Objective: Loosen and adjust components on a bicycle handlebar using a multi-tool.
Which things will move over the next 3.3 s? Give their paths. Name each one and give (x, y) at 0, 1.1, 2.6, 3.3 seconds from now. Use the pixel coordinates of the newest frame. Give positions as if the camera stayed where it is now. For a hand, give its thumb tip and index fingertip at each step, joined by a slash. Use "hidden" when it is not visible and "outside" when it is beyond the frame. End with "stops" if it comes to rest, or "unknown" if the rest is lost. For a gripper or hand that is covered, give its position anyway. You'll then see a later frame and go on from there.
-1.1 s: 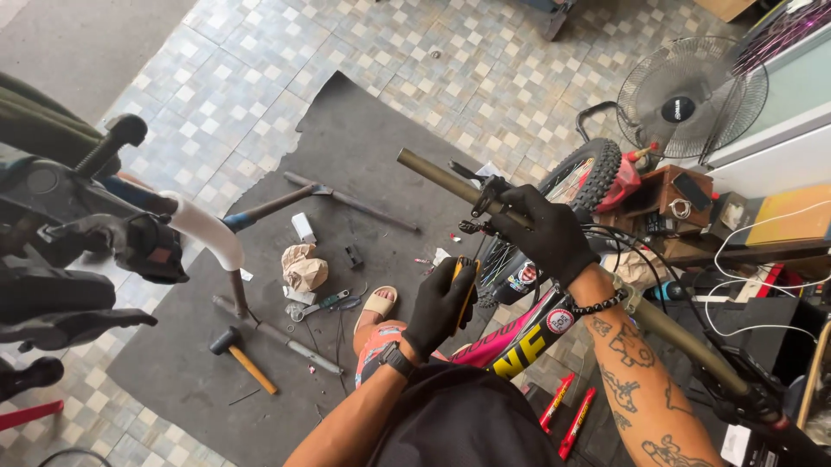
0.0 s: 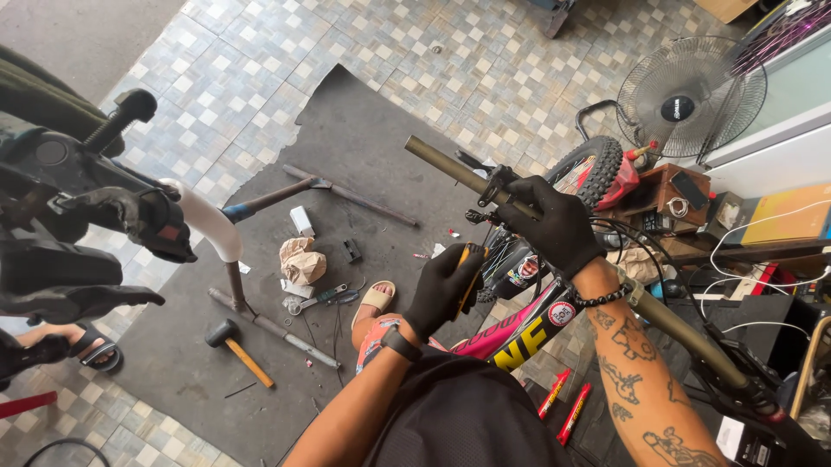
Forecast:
orange and black multi-tool: (467, 275) (462, 268) (460, 250) (452, 251)
left hand: (475, 258)/(475, 255) (472, 253)/(478, 259) (471, 253)/(464, 257) (445, 257)/(453, 248)
right hand: (501, 211)/(514, 189) (493, 231)/(481, 224) (494, 224)/(481, 219) (481, 219)/(469, 217)

